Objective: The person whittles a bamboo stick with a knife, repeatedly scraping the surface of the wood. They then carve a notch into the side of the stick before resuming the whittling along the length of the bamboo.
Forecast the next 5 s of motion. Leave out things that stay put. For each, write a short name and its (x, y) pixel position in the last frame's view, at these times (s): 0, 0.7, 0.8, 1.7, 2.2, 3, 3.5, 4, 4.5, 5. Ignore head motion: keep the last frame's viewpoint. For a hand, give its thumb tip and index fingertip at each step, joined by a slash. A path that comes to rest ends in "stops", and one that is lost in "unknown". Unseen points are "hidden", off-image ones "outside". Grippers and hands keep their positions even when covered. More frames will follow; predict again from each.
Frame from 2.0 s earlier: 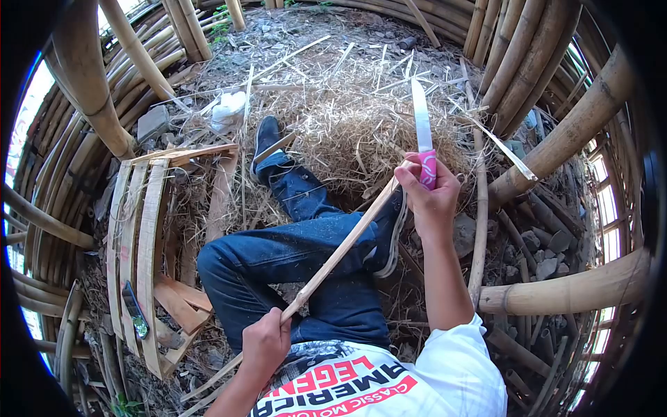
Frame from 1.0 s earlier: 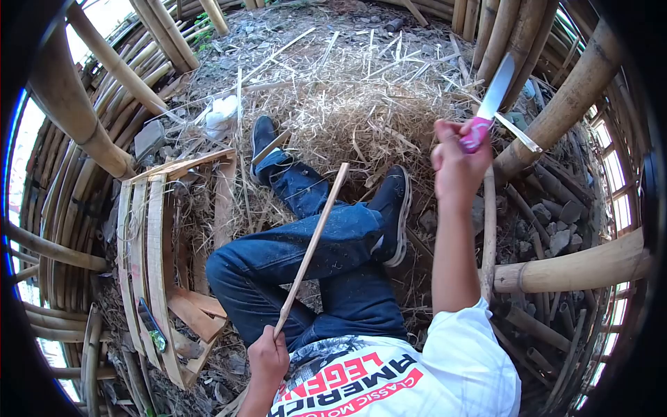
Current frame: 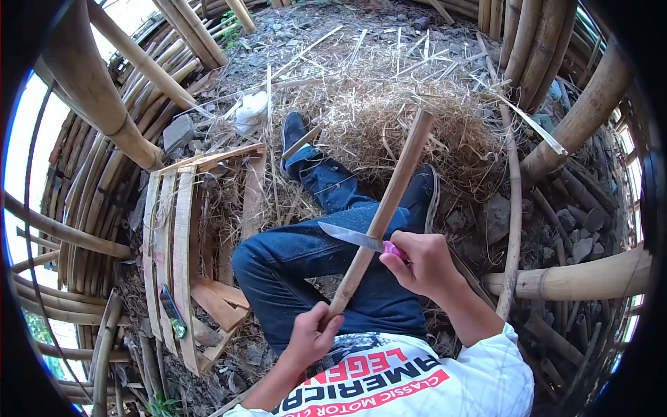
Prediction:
split bamboo stick: (379, 224) (383, 231) (384, 232) (378, 242) (373, 247) (371, 251) (374, 235) (376, 229) (377, 236) (383, 244)
knife with pink handle: (365, 241) (372, 251) (373, 250) (389, 222) (392, 222) (396, 214) (416, 219) (376, 247) (378, 251) (398, 236)
left hand: (339, 313)/(330, 319) (342, 317)/(341, 325) (342, 317)/(340, 326) (339, 322)/(336, 332) (335, 332)/(328, 339) (333, 334)/(329, 341) (337, 313)/(333, 323) (340, 312)/(332, 319) (347, 315)/(334, 320) (352, 319)/(335, 322)
right hand: (377, 253)/(400, 252) (384, 261)/(408, 256) (386, 260)/(410, 255) (399, 239)/(418, 238) (403, 227)/(425, 228) (409, 219)/(425, 221) (419, 231)/(413, 248) (394, 251)/(392, 267) (392, 263)/(393, 279) (404, 250)/(405, 267)

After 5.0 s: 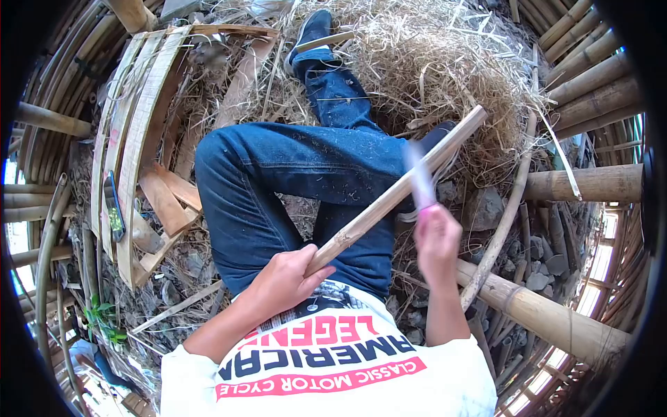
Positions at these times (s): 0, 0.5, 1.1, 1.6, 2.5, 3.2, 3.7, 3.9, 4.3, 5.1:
split bamboo stick: (400, 190) (399, 195) (384, 194) (385, 201) (379, 199) (375, 202) (373, 202) (368, 195) (366, 197) (380, 206)
knife with pink handle: (422, 188) (436, 182) (381, 212) (404, 202) (372, 214) (366, 220) (395, 198) (380, 201) (353, 228) (344, 233)
left hand: (334, 268)/(311, 265) (328, 270)/(310, 267) (324, 269)/(306, 267) (323, 269)/(306, 266) (324, 268)/(305, 265) (322, 268)/(304, 265) (324, 268)/(303, 265) (316, 258)/(305, 266) (314, 255)/(305, 263) (321, 264)/(315, 272)
right hand: (425, 208)/(415, 227) (445, 198)/(426, 219) (395, 226)/(388, 246) (414, 215)/(405, 236) (386, 227)/(379, 249) (380, 230)/(378, 251) (398, 219)/(391, 232) (387, 222)/(382, 238) (363, 242)/(363, 252) (347, 249)/(366, 253)

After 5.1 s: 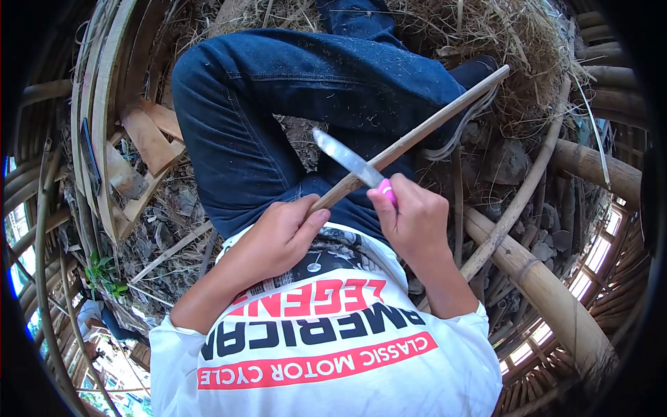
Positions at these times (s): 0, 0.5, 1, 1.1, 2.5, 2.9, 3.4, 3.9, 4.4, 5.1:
split bamboo stick: (412, 138) (414, 135) (401, 144) (407, 138) (390, 125) (386, 124) (388, 118) (399, 123) (389, 122) (383, 124)
knife with pink handle: (361, 169) (378, 155) (430, 124) (434, 119) (348, 150) (423, 94) (338, 146) (350, 147) (352, 142) (357, 147)
left hand: (329, 209)/(320, 218) (328, 210)/(318, 220) (324, 213)/(313, 223) (325, 212)/(313, 223) (324, 200)/(315, 198) (317, 203)/(305, 209) (313, 196)/(307, 201) (323, 200)/(312, 203) (320, 196)/(311, 200) (318, 197)/(308, 200)
right hand: (364, 191)/(388, 197) (384, 176)/(404, 187) (430, 143)/(442, 162) (431, 141)/(441, 159) (378, 155)/(387, 156) (435, 118)/(440, 124) (372, 163)/(382, 165) (377, 156)/(387, 170) (382, 153)/(389, 167) (381, 158)/(390, 173)

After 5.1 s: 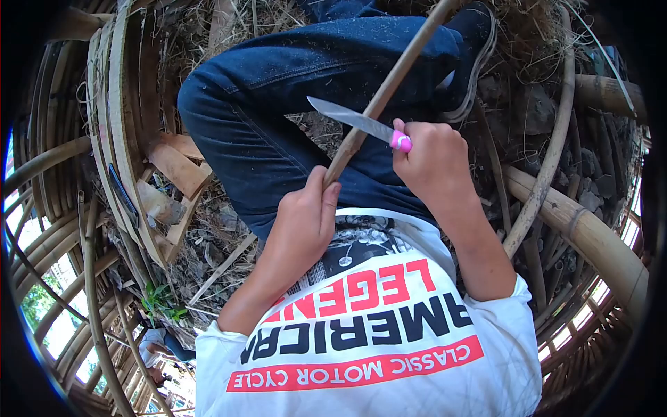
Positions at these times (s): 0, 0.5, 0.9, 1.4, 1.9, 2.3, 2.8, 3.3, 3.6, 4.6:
split bamboo stick: (384, 94) (381, 91) (379, 97) (372, 99) (386, 105) (377, 105) (360, 107) (375, 110) (379, 109) (373, 110)
knife with pink handle: (367, 124) (365, 122) (370, 128) (369, 124) (365, 125) (365, 126) (388, 101) (345, 131) (360, 123) (376, 87)
left hand: (337, 181)/(328, 186) (332, 180)/(328, 182) (335, 185)/(327, 187) (337, 182)/(329, 184) (340, 184)/(332, 186) (333, 184)/(326, 185) (325, 178)/(318, 185) (336, 186)/(337, 200) (340, 184)/(340, 191) (340, 180)/(337, 189)
right hand: (393, 129)/(407, 142) (391, 125)/(405, 136) (394, 133)/(407, 143) (393, 128)/(404, 136) (391, 132)/(404, 138) (391, 127)/(402, 137) (406, 113)/(417, 125) (364, 143)/(382, 149) (387, 123)/(399, 134) (401, 98)/(412, 108)

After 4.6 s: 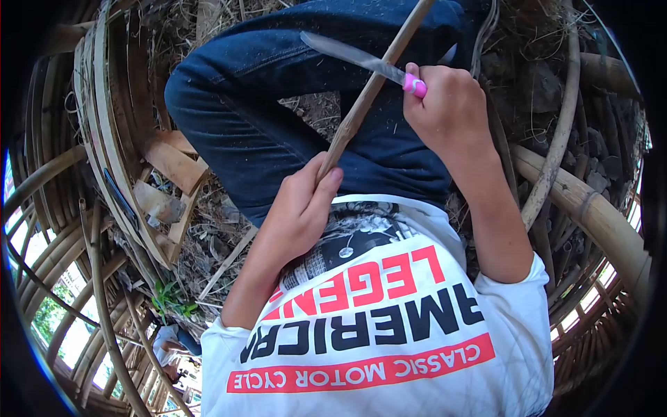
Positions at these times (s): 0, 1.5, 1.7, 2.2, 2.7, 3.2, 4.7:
split bamboo stick: (372, 89) (406, 62) (401, 53) outside (333, 1) (337, 3) (326, 27)
knife with pink handle: (373, 64) (402, 47) (399, 63) (354, 22) (322, 17) (325, 18) (330, 17)
left hand: (340, 167)/(337, 177) (347, 165)/(341, 185) (345, 162)/(341, 181) (323, 100)/(323, 115) (307, 83)/(313, 102) stops
right hand: (402, 75)/(414, 85) (430, 100)/(430, 93) (433, 92)/(440, 93) (374, 37)/(404, 55) (337, 20)/(373, 32) (335, 22)/(370, 34) (339, 27)/(374, 32)

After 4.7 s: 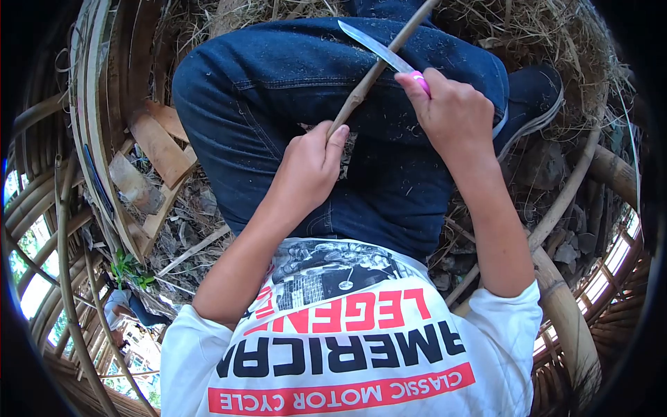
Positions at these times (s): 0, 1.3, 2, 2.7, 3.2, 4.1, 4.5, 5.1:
knife with pink handle: (389, 56) (387, 34) (385, 33) (387, 32) (402, 44) (399, 30) (392, 20) (400, 19)
right hand: (397, 76)/(427, 90) (395, 50)/(417, 72) (397, 46)/(418, 69) (393, 47)/(419, 64) (410, 61)/(437, 79) (406, 48)/(434, 65) (407, 39)/(432, 53) (410, 35)/(433, 51)

